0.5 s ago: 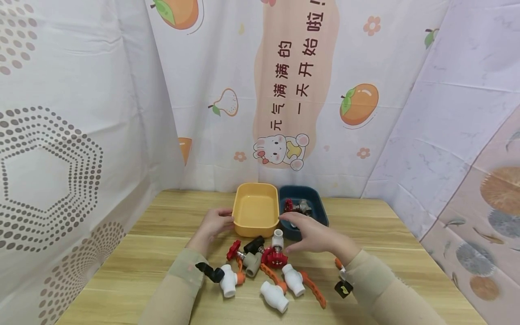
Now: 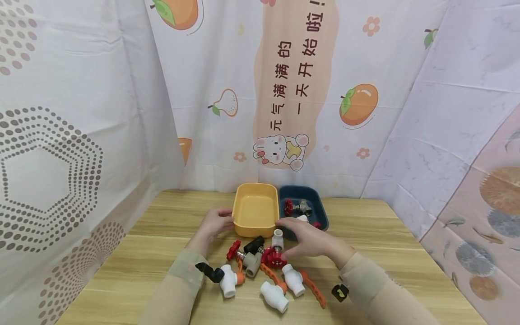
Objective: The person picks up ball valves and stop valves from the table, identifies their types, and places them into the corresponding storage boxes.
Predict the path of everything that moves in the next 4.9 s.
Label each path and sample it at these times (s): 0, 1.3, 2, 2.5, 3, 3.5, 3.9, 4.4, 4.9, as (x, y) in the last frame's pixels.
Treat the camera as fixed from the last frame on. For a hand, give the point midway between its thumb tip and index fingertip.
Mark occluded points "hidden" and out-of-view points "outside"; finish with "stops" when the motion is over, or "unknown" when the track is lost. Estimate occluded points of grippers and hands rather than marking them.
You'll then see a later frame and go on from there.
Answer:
right hand: (277, 241) (270, 249) (271, 253) (270, 253) (271, 253) (272, 252) (271, 251) (271, 250) (274, 245)

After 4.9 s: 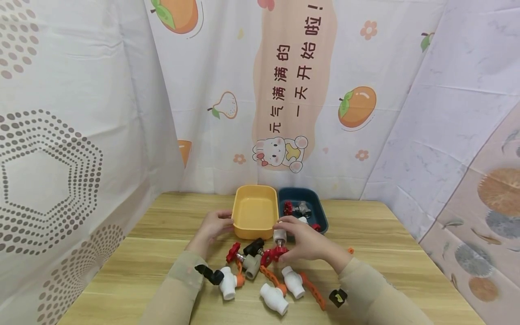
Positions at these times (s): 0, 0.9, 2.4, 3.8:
white stop valve with red handwheel: (279, 244) (301, 230) (316, 214) (311, 206)
right hand: (274, 247) (296, 232) (313, 212) (308, 203)

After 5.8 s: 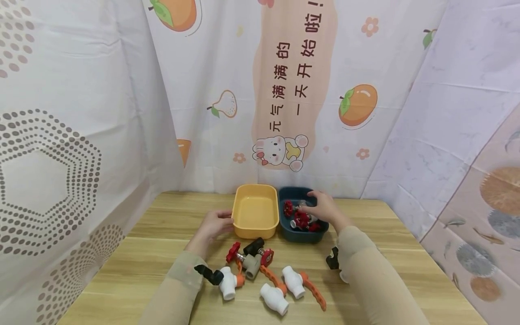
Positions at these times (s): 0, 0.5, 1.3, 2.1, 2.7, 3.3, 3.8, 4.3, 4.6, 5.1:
right hand: (303, 202) (304, 202) (306, 201) (309, 199) (307, 199) (296, 204) (286, 215) (278, 224) (275, 228) (269, 237)

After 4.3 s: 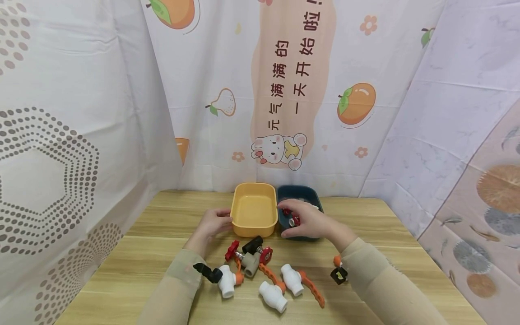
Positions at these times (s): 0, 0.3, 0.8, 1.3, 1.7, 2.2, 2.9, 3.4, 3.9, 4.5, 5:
black stop valve with red handwheel: (258, 248) (258, 248) (258, 248) (258, 248) (258, 248) (258, 248) (260, 249) (267, 251) stops
right hand: (277, 222) (273, 226) (268, 235) (262, 243) (259, 247) (256, 254) (255, 256) (264, 257) stops

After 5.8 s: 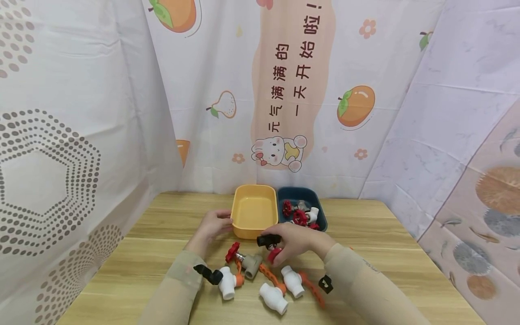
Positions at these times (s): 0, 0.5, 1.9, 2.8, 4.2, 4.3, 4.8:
black stop valve with red handwheel: (271, 246) (279, 236) (307, 218) (310, 207) (304, 197) stops
right hand: (265, 252) (272, 241) (300, 220) (305, 207) (300, 196) stops

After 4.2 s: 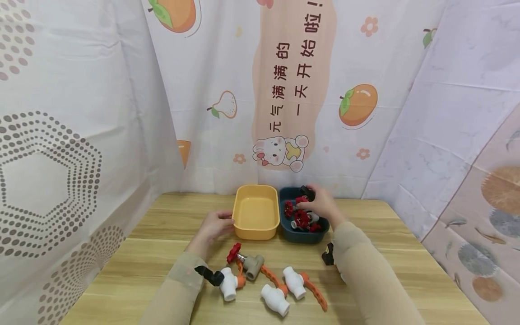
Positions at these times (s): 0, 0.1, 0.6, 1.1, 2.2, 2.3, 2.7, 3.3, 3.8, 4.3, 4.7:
black stop valve with red handwheel: (306, 197) (305, 197) (305, 198) (296, 209) (296, 209) (296, 209) (296, 209) (296, 209) (296, 209) hidden hidden
right hand: (301, 196) (301, 196) (301, 196) (303, 196) (302, 196) (302, 195) (302, 194) (301, 192) (295, 192) (288, 196) (281, 205)

